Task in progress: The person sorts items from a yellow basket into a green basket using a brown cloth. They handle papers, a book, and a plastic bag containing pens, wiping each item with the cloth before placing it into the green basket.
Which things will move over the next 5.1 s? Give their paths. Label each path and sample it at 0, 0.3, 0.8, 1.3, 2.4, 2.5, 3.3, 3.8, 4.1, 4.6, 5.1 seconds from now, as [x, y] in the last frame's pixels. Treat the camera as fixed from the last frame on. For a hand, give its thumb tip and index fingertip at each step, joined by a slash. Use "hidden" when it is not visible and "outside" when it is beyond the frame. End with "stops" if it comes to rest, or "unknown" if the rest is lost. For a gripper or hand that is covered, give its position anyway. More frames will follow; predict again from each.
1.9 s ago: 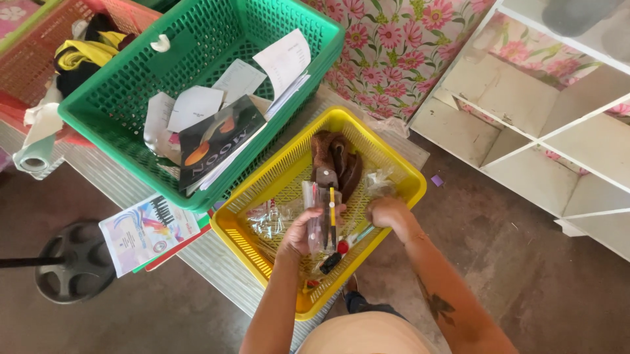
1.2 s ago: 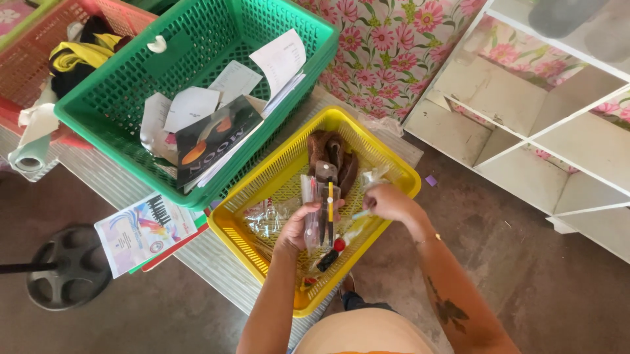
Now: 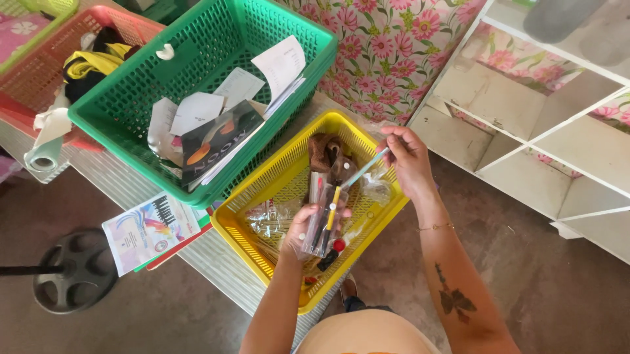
clear plastic pen pouch: [324, 216] [325, 216] [327, 214] [329, 214] [323, 210] [323, 212] [321, 214] [327, 214] [327, 215] [323, 212] [306, 207]
light blue pen: [366, 167] [370, 165] [333, 207] [332, 209] [365, 207] [365, 207] [362, 226] [355, 160] [345, 164] [329, 192] [304, 206]
left hand: [316, 204]/[340, 201] [318, 208]/[343, 204] [321, 203]/[346, 201] [321, 206]/[345, 202] [314, 206]/[336, 198] [314, 206]/[336, 199] [314, 208]/[335, 201] [321, 211]/[341, 205] [323, 211]/[342, 206] [319, 206]/[333, 205] [299, 197]/[317, 189]
right hand: [388, 136]/[383, 128] [394, 129]/[388, 123] [352, 165]/[341, 155] [371, 155]/[367, 154] [356, 177]/[359, 174] [363, 187]/[365, 188] [367, 200]/[370, 202] [356, 158]/[366, 116] [347, 162]/[359, 130] [332, 181]/[336, 158] [332, 184]/[330, 172]

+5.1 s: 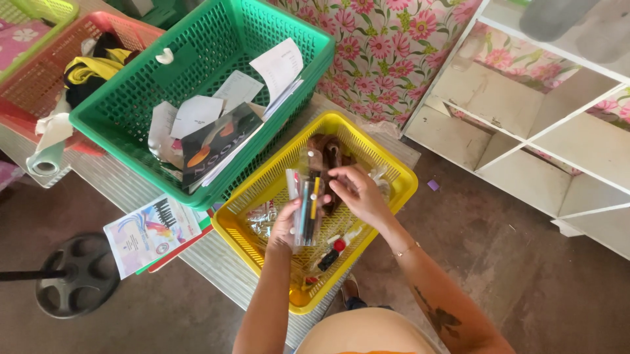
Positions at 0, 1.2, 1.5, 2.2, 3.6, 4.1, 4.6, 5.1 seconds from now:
clear plastic pen pouch: [305, 206] [271, 208] [276, 195] [278, 196] [272, 199] [276, 201] [272, 202] [271, 204]
light blue pen: [303, 206] [269, 208] [274, 199] [275, 199] [269, 203] [274, 204] [268, 205] [268, 207]
thin white stick: hidden hidden hidden hidden hidden hidden [300, 231] [323, 171]
left hand: [298, 197]/[317, 189] [264, 206]/[283, 193] [269, 193]/[289, 179] [270, 192]/[289, 180] [264, 196]/[284, 180] [269, 198]/[291, 187] [263, 200]/[287, 189] [261, 201]/[285, 192]
right hand: [331, 184]/[329, 172] [359, 191]/[365, 192] [329, 230]/[319, 230] [332, 235]/[326, 229] [301, 232]/[304, 222] [300, 241]/[300, 229] [310, 240]/[314, 235] [338, 191]/[339, 185]

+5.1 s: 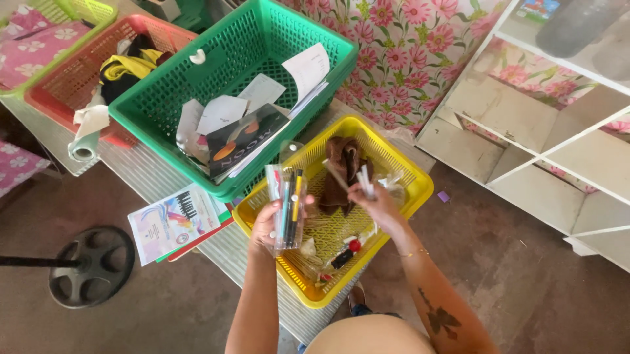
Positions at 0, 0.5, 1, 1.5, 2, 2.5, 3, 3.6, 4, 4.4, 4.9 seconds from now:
clear plastic pen pouch: [286, 206] [321, 212] [323, 215] [320, 215] [287, 203] [266, 213] [269, 212] [276, 215] [306, 219] [324, 222] [324, 220]
light blue pen: [285, 208] [318, 216] [319, 218] [315, 219] [284, 208] [261, 217] [265, 217] [272, 220] [303, 226] [320, 232] [321, 228]
thin white stick: [338, 177] [362, 173] [367, 174] [337, 199] hidden hidden hidden hidden hidden hidden hidden
bunch of slim white pens: [366, 183] [398, 165] [401, 155] [352, 190] [323, 177] [318, 214] [341, 196] [323, 208] [367, 172] [381, 169] [354, 184]
empty clear plastic bag: hidden hidden hidden hidden hidden hidden [318, 190] [310, 211] hidden hidden hidden
left hand: [277, 203]/[301, 195] [313, 211]/[337, 203] [317, 212]/[339, 206] [313, 206]/[337, 201] [280, 199]/[301, 190] [256, 206]/[283, 200] [261, 209]/[283, 202] [268, 211]/[290, 205] [299, 220]/[318, 207] [320, 225]/[337, 218] [322, 217]/[342, 210]
right hand: [351, 197]/[352, 192] [399, 153]/[386, 151] [412, 150]/[397, 145] [358, 181]/[344, 180] [313, 178]/[302, 164] [302, 215]/[297, 211] [322, 188]/[323, 194] [320, 225]/[328, 211] [385, 141]/[370, 153] [420, 133]/[395, 158] [363, 152]/[349, 172]

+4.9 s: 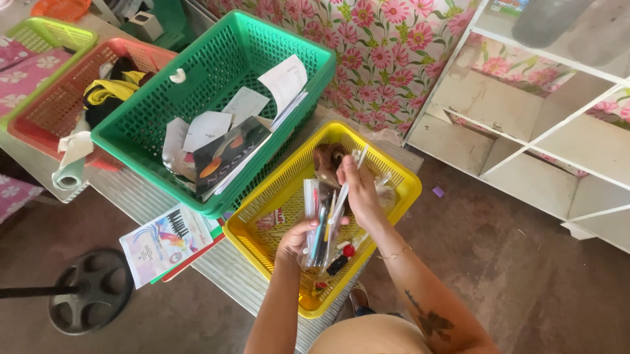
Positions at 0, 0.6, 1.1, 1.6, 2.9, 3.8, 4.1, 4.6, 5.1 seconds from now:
clear plastic pen pouch: [320, 225] [327, 226] [328, 226] [330, 217] [326, 210] [304, 200] [274, 179] [256, 173] [189, 144]
bunch of slim white pens: [346, 187] [343, 205] [350, 199] [344, 215] hidden hidden hidden hidden hidden
empty clear plastic bag: hidden hidden hidden hidden hidden [311, 233] [311, 233] [306, 236] [300, 224]
left hand: [317, 223]/[337, 214] [324, 224]/[340, 216] [322, 230]/[345, 223] [325, 209]/[344, 209] [348, 205]/[339, 197] [330, 202]/[309, 183] [297, 187]/[274, 171] [280, 189]/[263, 166] [216, 154]/[172, 143]
right hand: [353, 154]/[341, 175] [349, 158]/[334, 167] [378, 139]/[346, 131] [348, 156]/[357, 129] [340, 195]/[345, 180] [337, 195]/[343, 184] [323, 210]/[328, 198] [311, 236]/[319, 234] [310, 226]/[311, 227]

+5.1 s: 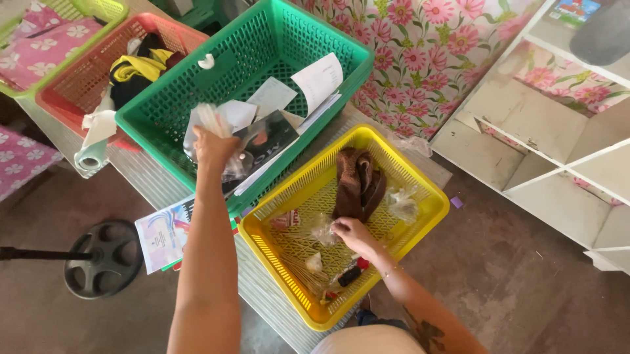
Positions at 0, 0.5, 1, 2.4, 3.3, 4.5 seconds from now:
clear plastic pen pouch: [222, 138] [214, 159] stops
empty clear plastic bag: [324, 230] [332, 195] [348, 200] [355, 214] [359, 239] [354, 241]
left hand: [243, 145]/[199, 129] [237, 122]/[188, 128] [324, 189]/[330, 193] [317, 195]/[313, 193] [343, 224]/[335, 212] [334, 205]/[338, 215]
right hand: [331, 230]/[331, 231] [346, 206]/[348, 216] [366, 205]/[363, 213] [371, 211]/[370, 205] [354, 221]/[358, 217] [356, 204]/[354, 218]

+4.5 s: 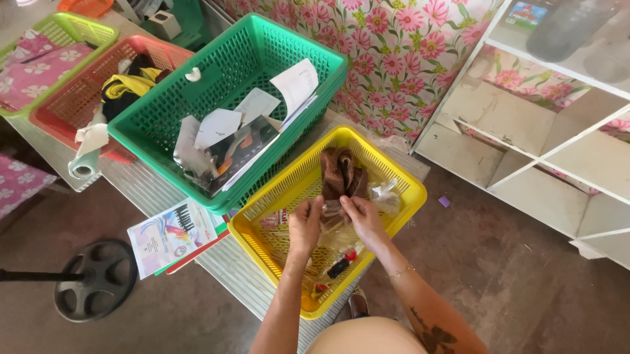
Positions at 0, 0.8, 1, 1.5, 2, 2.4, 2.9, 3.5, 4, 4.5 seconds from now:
empty clear plastic bag: [336, 224] [329, 221] [330, 226] [332, 229] [332, 240] [330, 249] [330, 246] [337, 221] [331, 201] [352, 200]
left hand: [320, 199]/[324, 209] [325, 199]/[325, 212] [325, 210]/[326, 211] [323, 206]/[325, 217] [332, 235]/[327, 224] [332, 234]/[332, 232] [326, 224]/[329, 223] [330, 199]/[330, 209] [330, 198]/[316, 187] [337, 223]/[341, 201]
right hand: [341, 198]/[340, 211] [330, 198]/[331, 210] [330, 203]/[332, 210] [334, 205]/[339, 218] [340, 208]/[338, 207] [335, 225]/[331, 222] [333, 223]/[335, 225] [346, 206]/[345, 210] [343, 193]/[341, 193] [394, 172]/[391, 176]

